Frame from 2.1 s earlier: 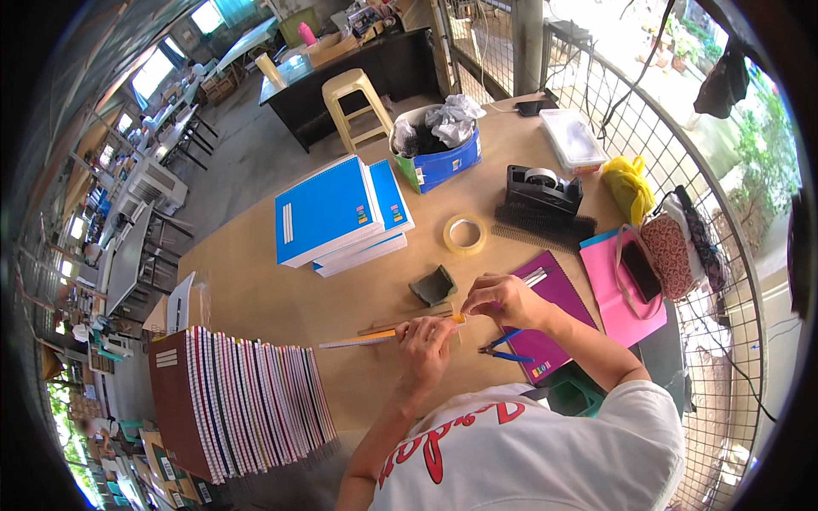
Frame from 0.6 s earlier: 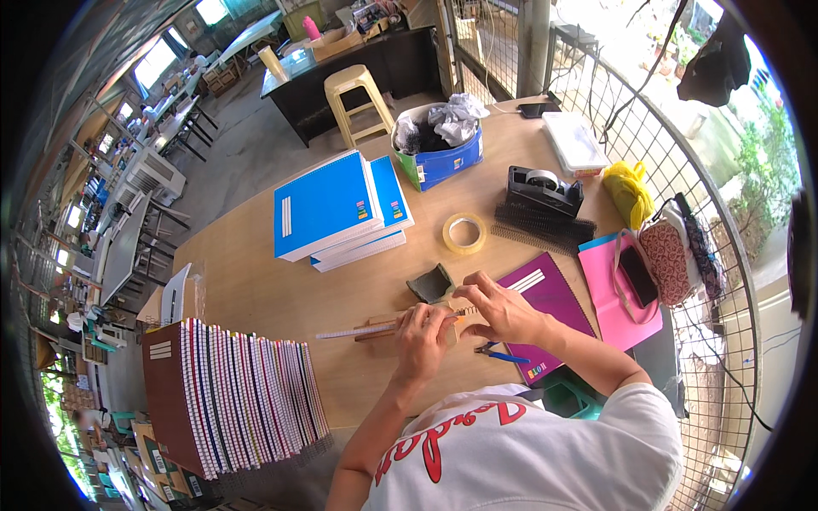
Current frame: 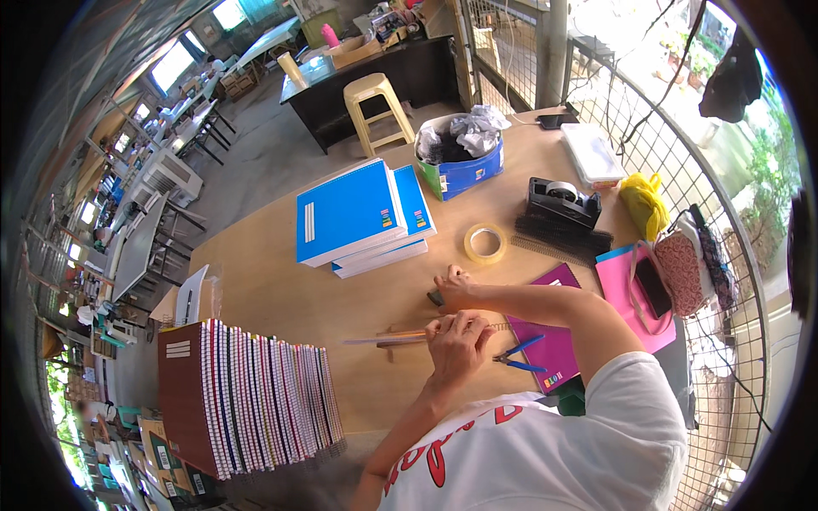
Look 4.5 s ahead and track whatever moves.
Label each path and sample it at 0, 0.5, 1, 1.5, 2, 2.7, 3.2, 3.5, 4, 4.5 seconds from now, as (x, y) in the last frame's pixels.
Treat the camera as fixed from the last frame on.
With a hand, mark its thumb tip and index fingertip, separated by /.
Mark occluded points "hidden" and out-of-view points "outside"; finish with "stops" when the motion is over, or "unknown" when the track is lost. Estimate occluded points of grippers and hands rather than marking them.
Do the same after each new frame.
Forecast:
orange notebook: (412, 336) (402, 335) (402, 335) (422, 333) (432, 332) (421, 336) stops
dark green rubber pad: (437, 296) (482, 310) (481, 305) (467, 307) (450, 291) (438, 308) (424, 309) (409, 307) (387, 321) (384, 315)
wire spiral coil: (501, 327) (494, 322) (486, 321) (476, 320) (467, 317) (449, 324) (442, 324) (433, 324) (435, 329) (427, 330)
left hand: (491, 330)/(482, 324) (466, 327)/(456, 324) (472, 330)/(448, 306) (454, 329)/(436, 322) (433, 327)/(399, 318) (412, 334)/(373, 324) (412, 335)/(377, 326) (409, 334)/(375, 323) (399, 330)/(362, 318) (368, 332)/(344, 320)
right hand: (439, 306)/(445, 280) (497, 309)/(488, 307) (485, 306)/(474, 302) (477, 309)/(470, 299) (464, 303)/(454, 296) (444, 305)/(430, 307) (427, 323)/(423, 317) (410, 312)/(406, 310) (398, 320)/(390, 318) (387, 321)/(388, 319)

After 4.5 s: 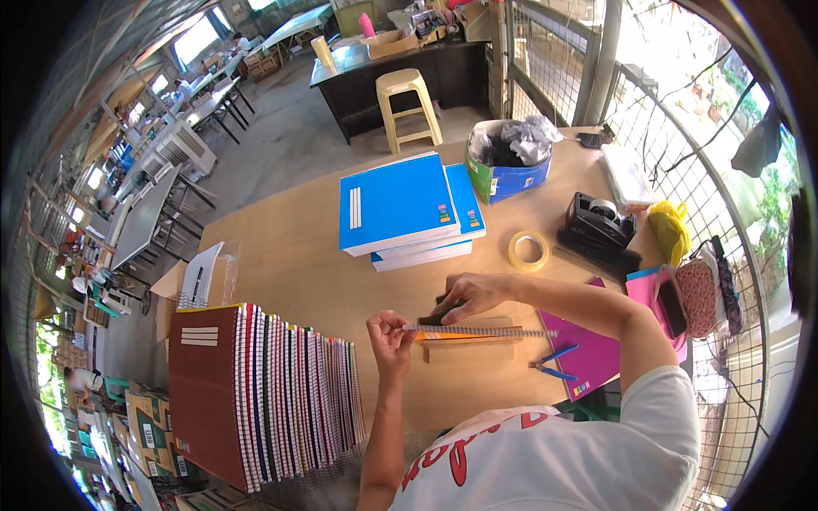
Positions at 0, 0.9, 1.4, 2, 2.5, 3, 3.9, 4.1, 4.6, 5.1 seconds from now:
orange notebook: (468, 336) (483, 329) (510, 335) (502, 334) (506, 325) (484, 322) (166, 405) (207, 391) (208, 481) (208, 481)
purple notebook: (584, 342) (584, 342) (584, 342) (584, 342) (584, 342) (588, 334) (646, 352) (423, 420) (207, 388) (203, 374)
dark green rubber pad: (438, 313) (459, 300) stops
blue-handled pliers: (551, 363) (559, 357) (485, 284) (464, 291) (499, 264) (525, 296) stops
wire spiral coil: (481, 331) (482, 317) (482, 324) (519, 326) (508, 309) (480, 301) (255, 333) (263, 337) hidden hidden
left hand: (417, 329)/(392, 315) (426, 325)/(421, 318) (460, 325)/(453, 322) (461, 322)/(454, 324) (455, 318)/(449, 318) (483, 333)/(489, 315) (110, 343)/(102, 322) (180, 382)/(171, 358) (162, 402)/(167, 368) (168, 403)/(158, 365)
right hand: (446, 320)/(439, 317) (557, 365)/(563, 342) (498, 312)/(479, 301) (480, 311)/(477, 308) (498, 289)/(500, 271) (585, 296)/(603, 273) (654, 331)/(652, 282) (524, 282)/(499, 143) (239, 309)/(253, 263) (230, 309)/(254, 258)

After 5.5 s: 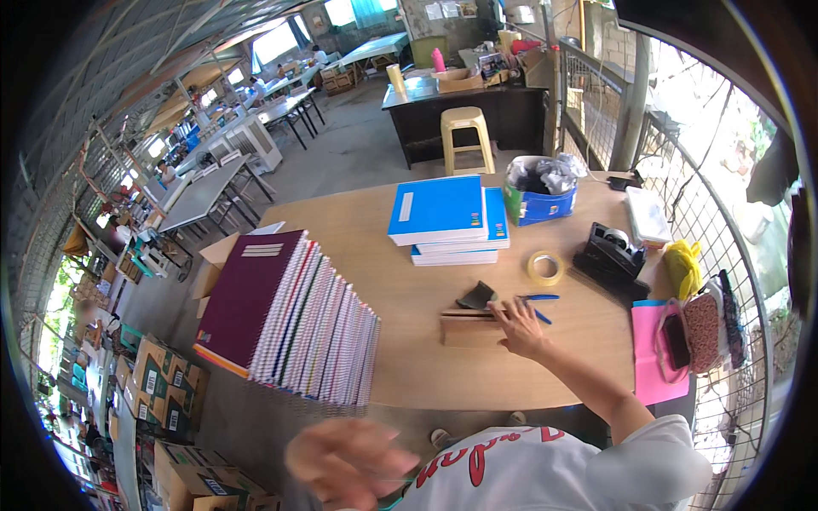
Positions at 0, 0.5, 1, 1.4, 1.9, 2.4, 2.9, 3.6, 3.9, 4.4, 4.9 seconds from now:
light blue notebook: (437, 207) (445, 208) (441, 212) (449, 253) (443, 310) (480, 319) (486, 311) (487, 313) (491, 317) (486, 310) (484, 311)
wooden slotted stand: (476, 324) (482, 321) (485, 323) (487, 301) stops
wire spiral coil: hidden hidden hidden hidden hidden hidden (597, 280) (588, 302) (588, 297) (597, 314) (599, 315)
left hand: (355, 472)/(368, 441) (410, 221)/(395, 220) (394, 216)/(385, 210) (406, 268)/(392, 253) (420, 327)/(409, 312) (526, 324)/(532, 297) (554, 313)/(543, 304) (537, 320)/(544, 315) (532, 334)/(544, 327) (541, 314)/(541, 308) (538, 321)/(538, 317)
right hand: (502, 333)/(495, 306) (509, 322)/(497, 304) (510, 326)/(496, 296) (491, 244)/(493, 233) (481, 304)/(482, 293) (529, 336)/(529, 319) (592, 284)/(592, 281) (562, 315)/(559, 308) (558, 329)/(557, 324) (558, 319)/(557, 308) (545, 320)/(548, 308)

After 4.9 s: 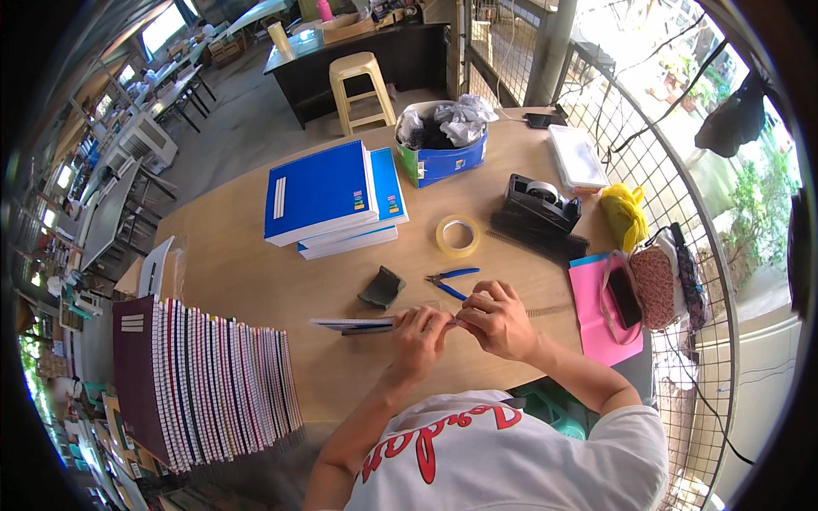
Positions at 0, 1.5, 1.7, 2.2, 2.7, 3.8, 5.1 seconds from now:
light blue notebook: (381, 324) (376, 322) (376, 322) (395, 321) (396, 324) (399, 330) (409, 336)
dark green rubber pad: (381, 287) (471, 304) (454, 304) (441, 292) (426, 305) (404, 304) (372, 312)
wire spiral coil: (527, 313) (505, 311) (494, 323) (490, 314) (485, 324) (454, 328) (419, 334)
left hand: (450, 325)/(449, 321) (449, 325)/(432, 302) (448, 325)/(429, 301) (424, 324)/(405, 311) (400, 321)/(365, 309) (395, 329)/(364, 320) (357, 312)/(346, 302)
right hand: (457, 329)/(459, 313) (482, 300)/(455, 301) (461, 306)/(449, 292) (449, 305)/(436, 293) (436, 300)/(417, 301) (409, 309)/(402, 303) (388, 324)/(378, 306)

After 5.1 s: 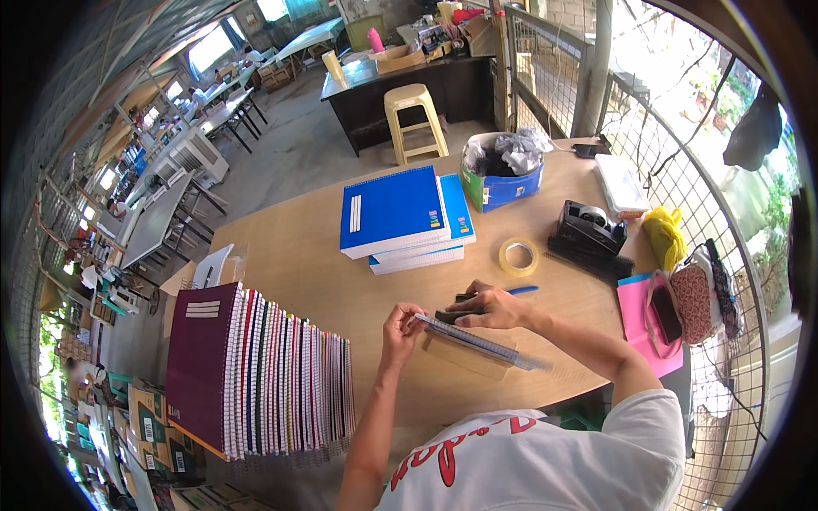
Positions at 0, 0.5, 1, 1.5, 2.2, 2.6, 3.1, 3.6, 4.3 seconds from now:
light blue notebook: (476, 345) (496, 350) (503, 349) (508, 349) (511, 340) (393, 340) (187, 361) (204, 368) (193, 373)
dark green rubber pad: (454, 313) (464, 302) (491, 305) stops
blue-handled pliers: (518, 293) (518, 293) (527, 294) (450, 291) (519, 325) (551, 159) (168, 270) (215, 285) (535, 313)
wire spiral coil: (486, 342) (506, 345) (506, 341) (516, 341) (494, 315) (335, 254) (227, 364) (234, 376) (221, 377)
left hand: (428, 321)/(419, 311) (439, 332)/(422, 314) (443, 329)/(435, 324) (449, 325)/(444, 318) (471, 317)/(456, 304) (333, 375)/(315, 354) (142, 397)/(121, 386) (170, 409)/(157, 397) (353, 234)/(342, 234)
right hand: (460, 330)/(449, 315) (467, 322)/(459, 307) (525, 305)/(526, 283) (467, 305)/(451, 299) (529, 339)/(519, 311) (494, 185)/(490, 127) (194, 290)/(197, 265) (227, 309)/(234, 278) (522, 332)/(531, 306)

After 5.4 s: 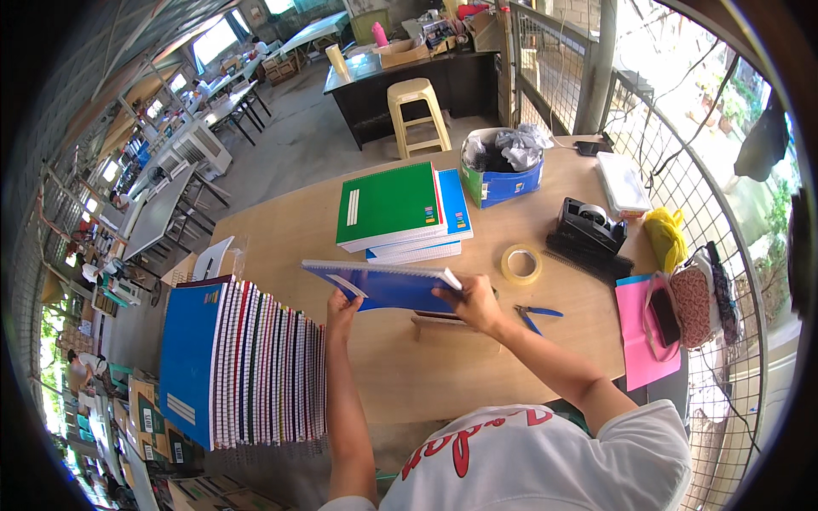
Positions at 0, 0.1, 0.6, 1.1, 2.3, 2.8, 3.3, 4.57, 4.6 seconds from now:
dark blue notebook: (386, 286) (387, 291) (396, 293) (465, 313) (466, 328) (464, 333) (458, 338) stops
wire spiral coil: hidden hidden hidden hidden (582, 280) (583, 299) (566, 320) (590, 324) (589, 320)
left hand: (367, 294)/(359, 275) (368, 299)/(361, 281) (376, 296)/(367, 273) (421, 330)/(412, 306) (531, 325)/(521, 311) (519, 328)/(518, 323) (516, 338)/(519, 334) stops
right hand: (441, 289)/(442, 281) (435, 294)/(436, 285) (443, 299)/(442, 290) (503, 322)/(502, 309) (571, 278)/(564, 267) (541, 318)/(537, 312) (542, 335)/(536, 328) stops

